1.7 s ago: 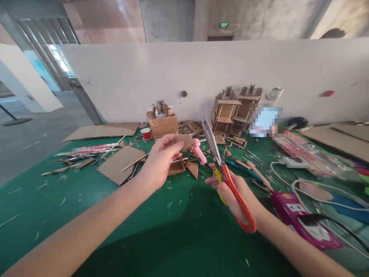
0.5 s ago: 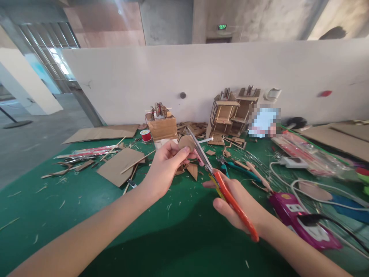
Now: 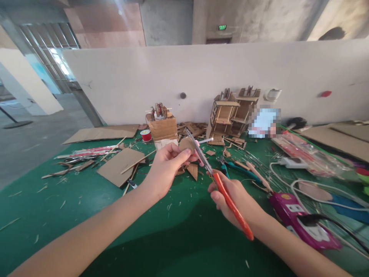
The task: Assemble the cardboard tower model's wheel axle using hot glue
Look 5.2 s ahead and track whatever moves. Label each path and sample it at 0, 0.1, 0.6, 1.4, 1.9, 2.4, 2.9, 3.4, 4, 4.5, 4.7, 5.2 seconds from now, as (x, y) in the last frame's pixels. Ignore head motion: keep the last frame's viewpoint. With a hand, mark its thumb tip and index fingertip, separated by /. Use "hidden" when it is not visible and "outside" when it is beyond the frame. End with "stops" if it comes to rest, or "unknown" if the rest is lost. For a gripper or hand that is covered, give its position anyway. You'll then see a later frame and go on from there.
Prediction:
small cardboard disc: (187, 147) (187, 147) (189, 147) (189, 148) (189, 148) (189, 148) (187, 149) (188, 150) (188, 151) (189, 153) (191, 155) (184, 148)
left hand: (194, 150)/(182, 156) (194, 150)/(182, 155) (196, 150)/(184, 158) (197, 152)/(191, 157) (197, 152)/(190, 159) (195, 152)/(187, 158) (191, 148)/(189, 156) (193, 150)/(192, 158) (194, 151)/(193, 159) (196, 155)/(190, 165) (198, 157)/(196, 166) (190, 148)/(189, 151)
right hand: (206, 190)/(207, 185) (206, 190)/(209, 186) (210, 208)/(206, 169) (209, 195)/(204, 175) (210, 197)/(205, 178) (210, 196)/(205, 178) (205, 198)/(206, 175) (208, 204)/(206, 173) (212, 203)/(205, 174) (209, 199)/(206, 176) (210, 194)/(206, 176) (208, 200)/(206, 166)

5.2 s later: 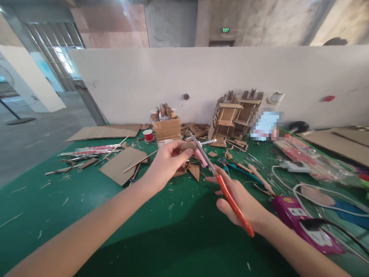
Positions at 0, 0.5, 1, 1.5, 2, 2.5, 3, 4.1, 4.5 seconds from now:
left hand: (194, 149)/(193, 152) (197, 150)/(196, 154) (199, 151)/(196, 157) (198, 152)/(197, 157) (200, 155)/(198, 161) (197, 155)/(193, 160) (199, 154)/(197, 159) (197, 155)/(192, 162) (198, 155)/(192, 164)
right hand: (211, 201)/(209, 167) (210, 198)/(209, 169) (213, 198)/(209, 174) (213, 201)/(209, 177) (213, 198)/(211, 178) (212, 208)/(209, 169) (212, 204)/(209, 167) unknown

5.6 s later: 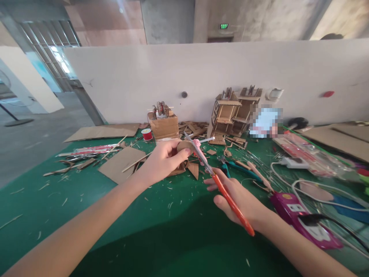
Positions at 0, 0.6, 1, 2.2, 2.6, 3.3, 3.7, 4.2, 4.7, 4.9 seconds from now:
orange and yellow scissors: (213, 175) (213, 175) (214, 175) (217, 175) (237, 143) (238, 156) (245, 157) stops
small cardboard disc: (185, 148) (185, 148) (187, 148) (189, 150) (180, 141) (190, 179) (186, 181) (184, 182) (184, 191) (184, 191)
short wooden stick: hidden hidden hidden hidden hidden hidden hidden hidden (211, 163) (205, 173)
left hand: (192, 149)/(184, 160) (192, 150)/(183, 161) (194, 149)/(186, 162) (196, 150)/(188, 164) (187, 144)/(185, 136) (194, 189)/(192, 173) (187, 189)/(188, 174) (187, 191)/(187, 177) (162, 165)/(162, 157) (163, 166)/(164, 161)
right hand: (208, 196)/(205, 176) (206, 191)/(208, 169) (207, 188)/(209, 169) (210, 188)/(214, 180) (227, 156)/(234, 147) (240, 155)/(239, 153) (213, 156)/(207, 155) (222, 155)/(219, 154) (215, 165)/(219, 170) (208, 176)/(211, 181)

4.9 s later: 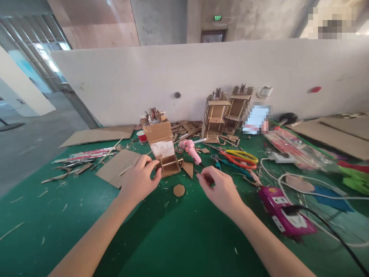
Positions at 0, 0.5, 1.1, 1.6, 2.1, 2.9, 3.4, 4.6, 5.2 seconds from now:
pink hot glue gun: (190, 148) (190, 148) (190, 148) (190, 148) (190, 148) (190, 148) (190, 148) (200, 143) (177, 174)
short wooden stick: (197, 173) (197, 175) (198, 171) (189, 187) (188, 187) (191, 184) (190, 184) (190, 184) hidden
left hand: (158, 168)/(158, 163) (162, 177)/(163, 179) (160, 174)/(153, 157) (160, 174)/(157, 162) (156, 174)/(157, 163) (156, 174)/(156, 164) (155, 173)/(155, 161) (151, 171)/(151, 164) (149, 168)/(149, 168)
right hand: (200, 176)/(203, 180) (199, 177)/(200, 182) (200, 176)/(198, 178) (188, 190)/(189, 192) (188, 190)/(189, 192) (189, 186)/(189, 190) (198, 178)/(196, 175) (197, 155)/(196, 151) (178, 186)/(180, 194)

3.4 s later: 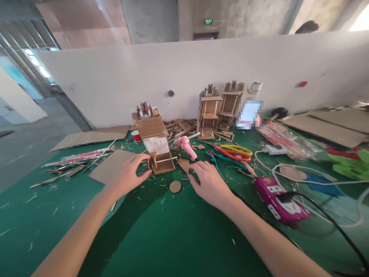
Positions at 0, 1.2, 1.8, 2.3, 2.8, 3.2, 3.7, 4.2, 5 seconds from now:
pink hot glue gun: (185, 144) (194, 138) (172, 169) (170, 170) (169, 174) stops
wooden axle skewer: (161, 161) (158, 161) (154, 161) (154, 161) (154, 162) stops
left hand: (150, 171)/(150, 159) (146, 168)/(146, 162) (144, 165)/(144, 166) (144, 164)/(145, 166) (143, 165)/(145, 166) (143, 166)/(146, 166) (144, 168)/(146, 169) (145, 170)/(145, 174) (145, 171)/(145, 174)
right hand: (194, 172)/(192, 170) (192, 149)/(191, 146) (174, 181)/(176, 189) (172, 181)/(169, 186) (172, 184)/(170, 187) (172, 185)/(171, 189) (172, 185)/(175, 190) (173, 186)/(177, 192) (173, 184)/(174, 188)

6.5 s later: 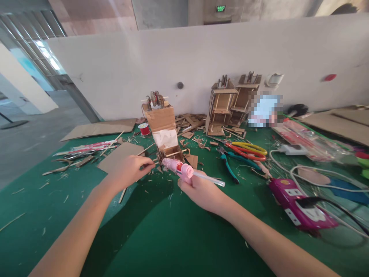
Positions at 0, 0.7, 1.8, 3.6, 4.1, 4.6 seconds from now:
left hand: (154, 166)/(154, 168) (154, 167)/(152, 169) (152, 165)/(153, 166) (152, 158)/(151, 162) stops
right hand: (184, 183)/(188, 186) (183, 179)/(184, 183) (179, 177)/(184, 188) unknown

